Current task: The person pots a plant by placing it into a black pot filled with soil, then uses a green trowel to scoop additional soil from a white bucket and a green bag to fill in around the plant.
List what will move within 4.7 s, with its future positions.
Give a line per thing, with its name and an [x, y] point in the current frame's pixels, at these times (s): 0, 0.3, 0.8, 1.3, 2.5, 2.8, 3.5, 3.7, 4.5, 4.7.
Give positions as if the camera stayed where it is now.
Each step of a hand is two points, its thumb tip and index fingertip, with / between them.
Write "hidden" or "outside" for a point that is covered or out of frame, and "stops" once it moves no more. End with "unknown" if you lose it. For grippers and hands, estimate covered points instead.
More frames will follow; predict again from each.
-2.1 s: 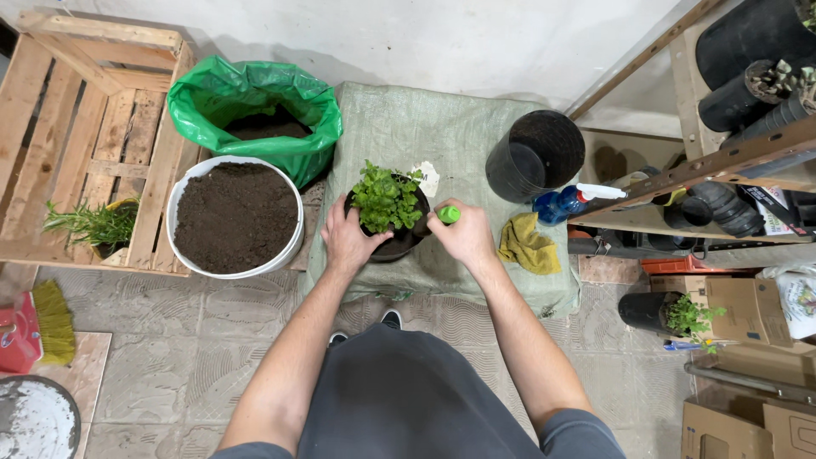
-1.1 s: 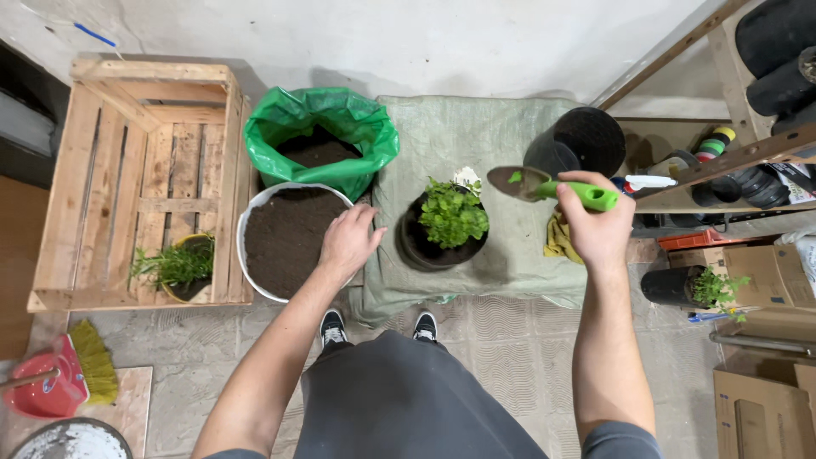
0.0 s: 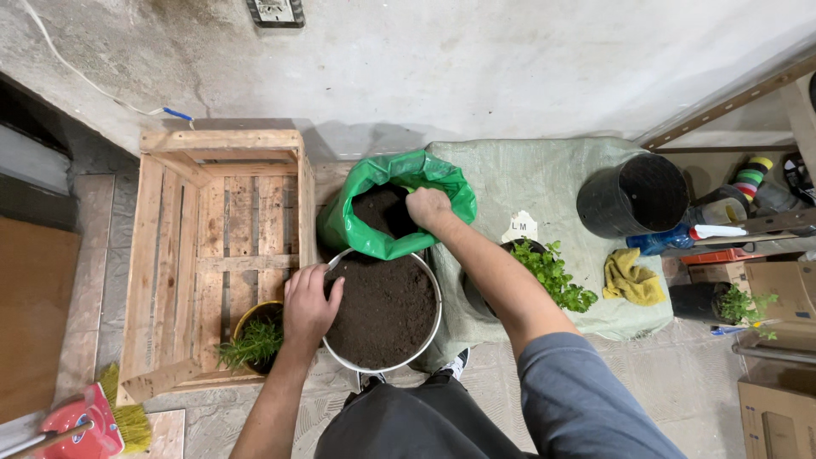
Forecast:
green-handled garden trowel: [405, 195] [396, 206] [387, 214] [429, 213] [510, 330] [501, 324] [509, 311] [515, 308] [479, 257] [438, 217]
right hand: [416, 206]/[417, 209] [403, 221]/[405, 219] [405, 219]/[399, 209] [453, 228]/[451, 210] [532, 363]/[528, 341] [530, 350]/[521, 341] [539, 322]/[532, 318] [545, 316]/[539, 313] [508, 284]/[504, 277] [452, 227]/[461, 225]

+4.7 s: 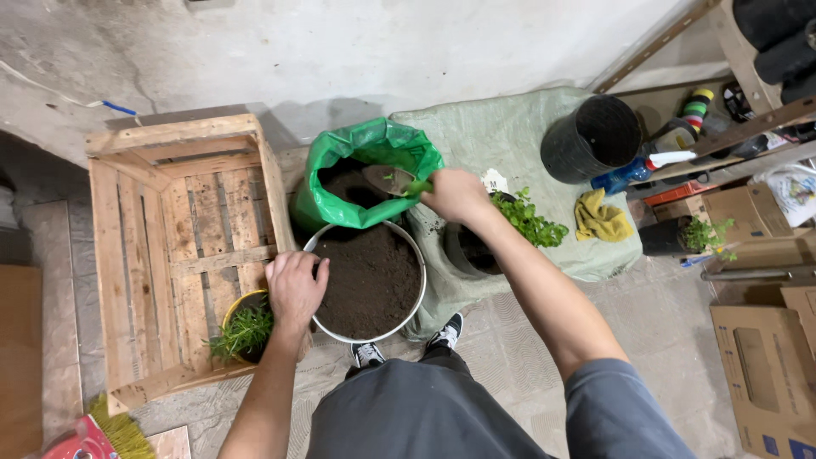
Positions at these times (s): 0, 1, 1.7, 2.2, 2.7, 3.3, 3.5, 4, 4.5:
green-handled garden trowel: [408, 186] [380, 182] [361, 181] [407, 179] [497, 232] [496, 282] [489, 280] [501, 270] [505, 274]
left hand: [326, 260]/[317, 262] [327, 265]/[319, 268] [326, 263]/[319, 265] [326, 260]/[318, 263] [323, 261]/[315, 264] [321, 262]/[313, 265] [322, 262]/[314, 264] [345, 256]/[336, 255] [430, 234]/[446, 210]
right hand: [423, 193]/[432, 191] [400, 184]/[400, 194] [377, 192]/[373, 179] [435, 196]/[432, 175] [526, 266]/[527, 239] [517, 314]/[517, 296] [519, 299]/[514, 292] [528, 275]/[525, 284] [532, 278]/[522, 287]

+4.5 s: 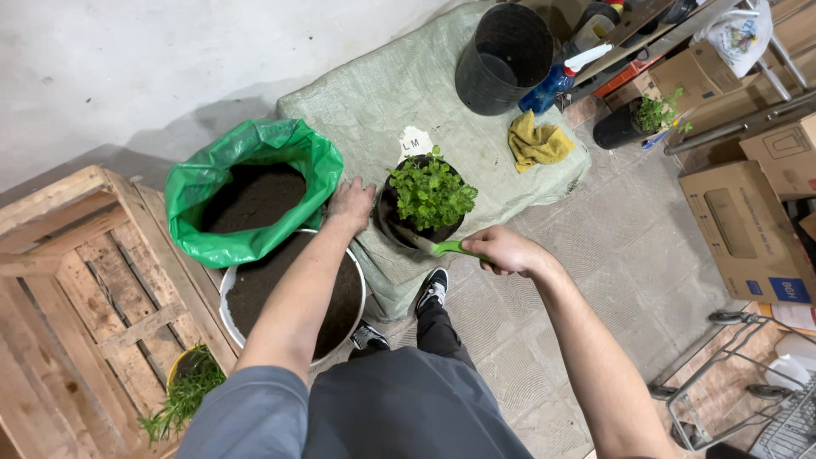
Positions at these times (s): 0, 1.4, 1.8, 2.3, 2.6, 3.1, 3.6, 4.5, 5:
green-handled garden trowel: [439, 247] [441, 252] [440, 252] [461, 254] [450, 259] [321, 202] [282, 166] [258, 182] [237, 216]
left hand: [364, 220]/[372, 189] [366, 212]/[368, 215] [386, 199]/[386, 192] [387, 228]/[394, 220] [361, 235]/[362, 222] [205, 225]/[192, 208] [180, 225]/[188, 200] [187, 258]/[180, 220] [185, 249]/[176, 212]
right hand: [465, 244]/[461, 254] [467, 251]/[462, 257] [469, 252]/[464, 256] [488, 254]/[484, 253] [487, 263]/[478, 260] [358, 225]/[365, 203] [298, 163]/[309, 148] [277, 189]/[280, 195] [252, 215]/[256, 203]

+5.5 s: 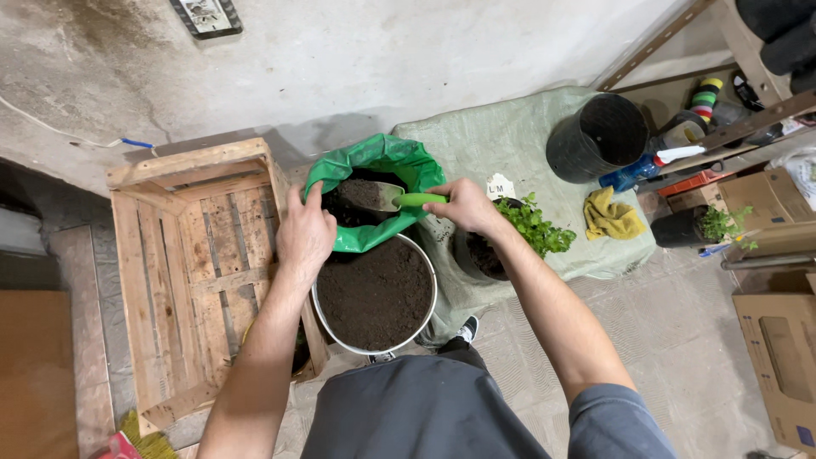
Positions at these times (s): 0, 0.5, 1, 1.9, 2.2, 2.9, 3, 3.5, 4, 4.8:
green-handled garden trowel: [396, 199] [489, 181] [649, 197] [578, 259] [553, 252] [558, 249] [563, 245] [612, 178] [409, 195] [361, 190]
left hand: [324, 216]/[320, 185] [392, 221]/[390, 203] [513, 296]/[508, 271] [545, 312]/[528, 272] [536, 310]/[522, 274] [514, 301]/[501, 271] [515, 301]/[498, 272] [459, 273]/[449, 262] [362, 294]/[335, 280] [366, 301]/[342, 290]
right hand: [427, 208]/[425, 194] [531, 200]/[527, 179] [699, 224]/[693, 200] [607, 261]/[595, 245] [562, 238]/[551, 227] [558, 239]/[550, 238] [563, 238]/[560, 232] [629, 183]/[624, 165] [427, 194]/[413, 187] [375, 200]/[378, 199]

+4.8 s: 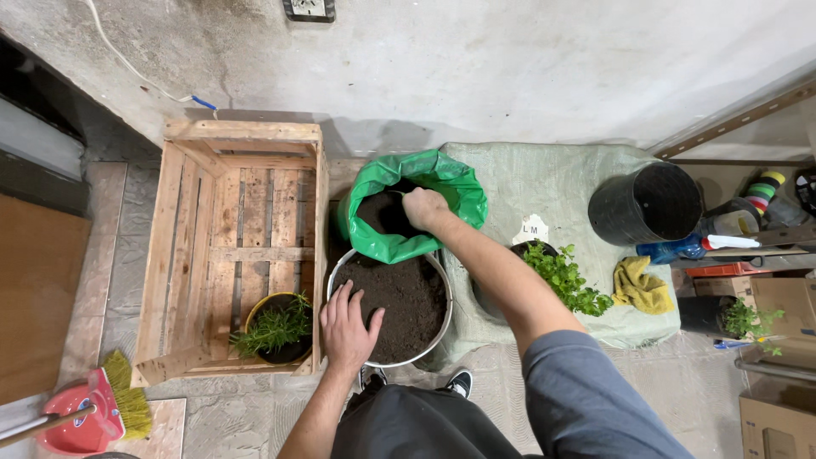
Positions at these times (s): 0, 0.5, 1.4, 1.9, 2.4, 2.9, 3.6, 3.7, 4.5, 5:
green-handled garden trowel: [403, 198] [395, 206] [430, 208] [494, 205] [635, 238] [666, 301] [605, 310] [597, 309] [604, 297] [602, 317]
left hand: [383, 310]/[362, 293] [383, 309]/[363, 293] [381, 306]/[364, 291] [390, 304]/[370, 288] [517, 341]/[517, 315] [570, 350]/[553, 309] [565, 354]/[556, 313] [564, 356]/[553, 314] [538, 359]/[537, 320] [524, 342]/[516, 320]
right hand: [414, 211]/[416, 210] [407, 212]/[407, 215] [457, 219]/[455, 201] [528, 225]/[522, 200] [673, 266]/[670, 238] [706, 329]/[698, 301] [622, 315]/[612, 303] [619, 308]/[605, 297] [601, 292]/[600, 287] [607, 310]/[599, 305]

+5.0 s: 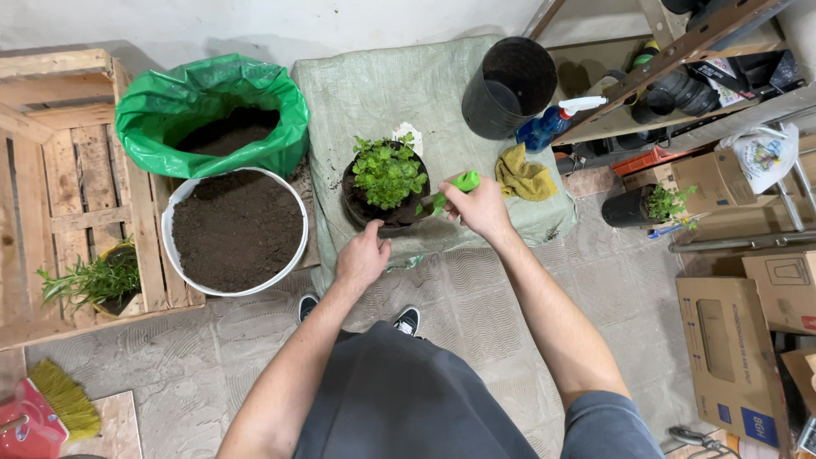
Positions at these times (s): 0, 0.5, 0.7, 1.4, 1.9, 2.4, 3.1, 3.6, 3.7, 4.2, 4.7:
green-handled garden trowel: [441, 198] [441, 190] [444, 174] [413, 81] [232, 200] [239, 210] stops
left hand: [392, 248]/[386, 228] [362, 236]/[357, 218] [352, 233]/[348, 216] [365, 223]/[357, 218] [360, 235]/[353, 237] [360, 252]/[351, 249] [371, 218]/[364, 237] [365, 221]/[363, 227] [357, 211]/[355, 216] [343, 169]/[340, 172] [351, 215]/[342, 214]
right hand: [443, 189]/[441, 188] [438, 192]/[440, 179] [442, 181]/[446, 166] [443, 76]/[440, 58] [225, 195]/[219, 183] [242, 189]/[234, 160] [406, 143]/[405, 139] [413, 166]/[412, 166] [428, 177]/[429, 177] [419, 214]/[420, 226] [415, 186]/[420, 173]

